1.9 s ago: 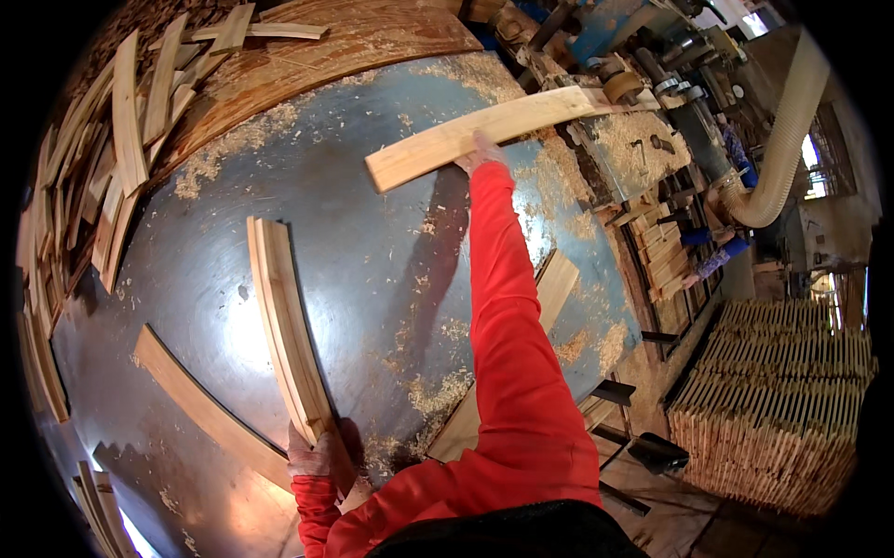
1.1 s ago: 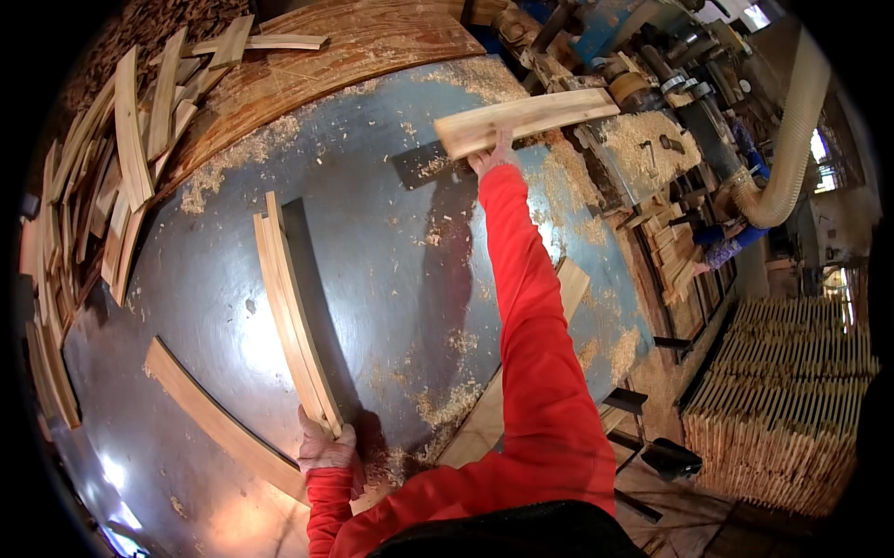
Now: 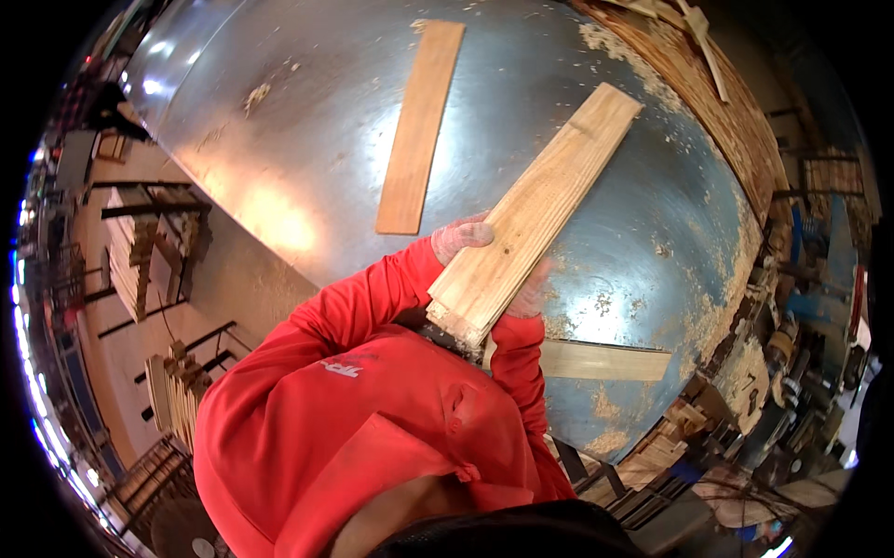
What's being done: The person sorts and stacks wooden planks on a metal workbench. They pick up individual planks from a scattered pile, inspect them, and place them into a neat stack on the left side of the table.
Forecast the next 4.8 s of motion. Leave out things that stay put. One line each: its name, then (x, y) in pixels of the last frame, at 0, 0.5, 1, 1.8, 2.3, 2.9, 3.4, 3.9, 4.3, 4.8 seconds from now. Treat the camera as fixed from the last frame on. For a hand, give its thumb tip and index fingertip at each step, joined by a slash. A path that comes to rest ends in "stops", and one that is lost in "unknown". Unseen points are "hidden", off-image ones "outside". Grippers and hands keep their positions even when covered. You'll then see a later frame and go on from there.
bundle of wooden planks: (538, 216) (390, 143) (311, 119) (240, 95) stops
reddish wooden plank: (420, 126) (420, 126) (422, 113) outside outside hidden hidden hidden hidden hidden
pale wooden plank: (594, 361) (594, 361) (594, 361) (594, 361) (594, 361) (594, 361) (594, 361) (594, 361) (574, 328) (147, 180)
left hand: (487, 233)/(520, 221) (347, 194)/(352, 193) (280, 149)/(274, 123) (263, 67)/(293, 77) outside outside (218, 134)/(232, 136) (291, 176)/(303, 175) (274, 186)/(287, 170) (161, 206)/(162, 199)
right hand: (554, 262)/(509, 224) (353, 210)/(393, 180) (402, 195)/(454, 183) (263, 85)/(283, 71) outside outside (457, 299)/(468, 336) (487, 328)/(501, 339) (531, 285)/(549, 326) (193, 248)/(186, 212)

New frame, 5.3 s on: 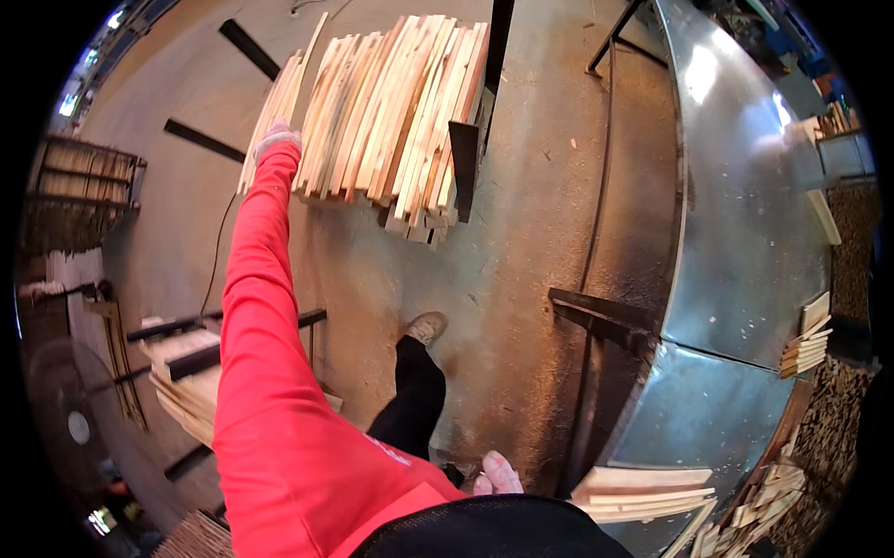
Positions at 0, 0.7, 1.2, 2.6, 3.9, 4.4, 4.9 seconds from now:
left hand: (296, 130)/(281, 125) (540, 531)/(551, 522) outside outside outside stops
right hand: (495, 474)/(501, 460) outside/(571, 557) (664, 553)/(683, 557) outside outside outside outside

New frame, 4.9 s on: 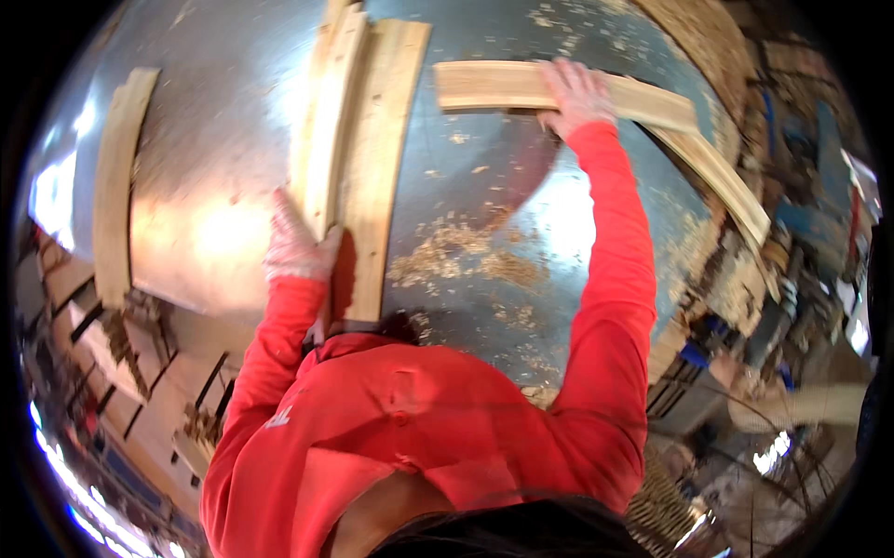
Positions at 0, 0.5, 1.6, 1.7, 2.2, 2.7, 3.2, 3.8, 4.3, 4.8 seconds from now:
thick bundle of wooden planks: (324, 146) (321, 145) (310, 139) (300, 136) (277, 159) (289, 167) (278, 136) (235, 172) (229, 197) (229, 197)
pale knotty plank: (380, 167) (380, 167) (380, 167) (380, 167) (380, 167) (360, 180) hidden hidden hidden hidden
light wooden plank: hidden (750, 221) (750, 221) (637, 225) (332, 235) hidden hidden hidden hidden hidden
light wooden plank: hidden hidden hidden (718, 191) (718, 191) (718, 191) (718, 191) (582, 79) (511, 148) (450, 137)
light wooden plank: hidden hidden hidden hidden hidden hidden hidden (791, 262) (791, 262) (685, 239)
left hand: (335, 230)/(272, 191) (330, 229)/(270, 185) (318, 215)/(265, 165) (321, 219)/(270, 169) (279, 244)/(217, 200) (284, 266)/(234, 220) (273, 278)/(221, 233) (261, 275)/(214, 233) (470, 221)/(455, 168) (402, 204)/(389, 182)
right hand: (542, 99)/(541, 64) (330, 194)/(312, 149) (521, 174)/(545, 174) (576, 224)/(609, 236) (349, 221)/(353, 206) (348, 220)/(412, 191) (270, 207)/(290, 202) (540, 96)/(579, 49) (555, 178)/(545, 142) (527, 162)/(525, 159)

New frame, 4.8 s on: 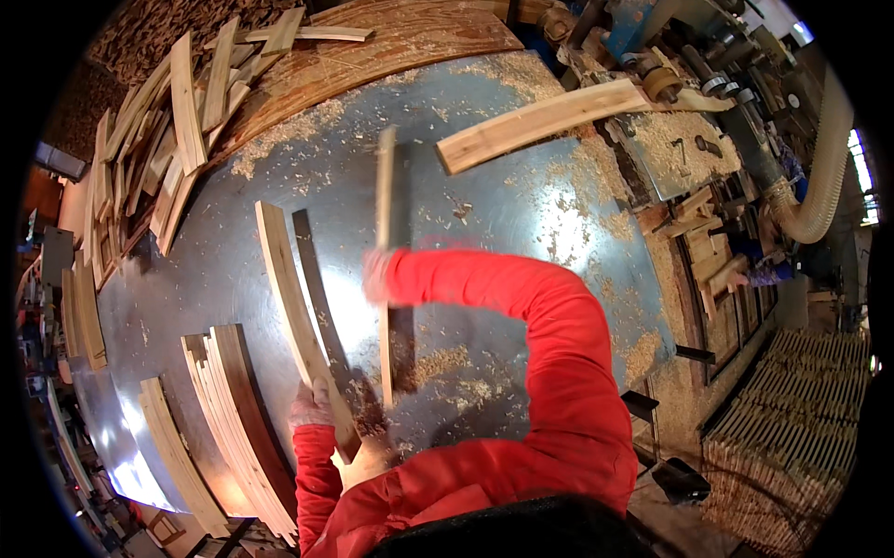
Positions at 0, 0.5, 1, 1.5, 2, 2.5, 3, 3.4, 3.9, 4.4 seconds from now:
thick bundle of wooden planks: (240, 432) (240, 432) (240, 432) (240, 432) (240, 432) (240, 432) (240, 432) (240, 432) (254, 434) (279, 429)
light wooden plank: (542, 120) (481, 132) hidden hidden hidden hidden hidden hidden hidden hidden
small bundle of wooden planks: hidden (326, 327) (332, 331) (326, 326) (326, 326) (323, 333) (288, 382) (281, 408) (277, 424) hidden
yellowish wooden plank: hidden (619, 103) (619, 103) (524, 117) (418, 163) (339, 333) hidden hidden hidden hidden
left hand: (327, 381)/(316, 372) (350, 376)/(320, 362) (362, 373)/(316, 358) (364, 378)/(319, 363) (361, 381)/(322, 364) (352, 373)/(354, 359) (320, 420)/(302, 423) (329, 473)/(286, 469) (261, 473)/(245, 465) (215, 402)/(217, 372)
right hand: (384, 284)/(383, 282) (437, 159)/(426, 149) (391, 233)/(362, 222) (476, 154)/(464, 138) (423, 175)/(399, 157) (389, 366)/(368, 340) (378, 401)/(368, 383) (379, 424)/(368, 407) (281, 453)/(295, 407) (267, 359)/(273, 350)

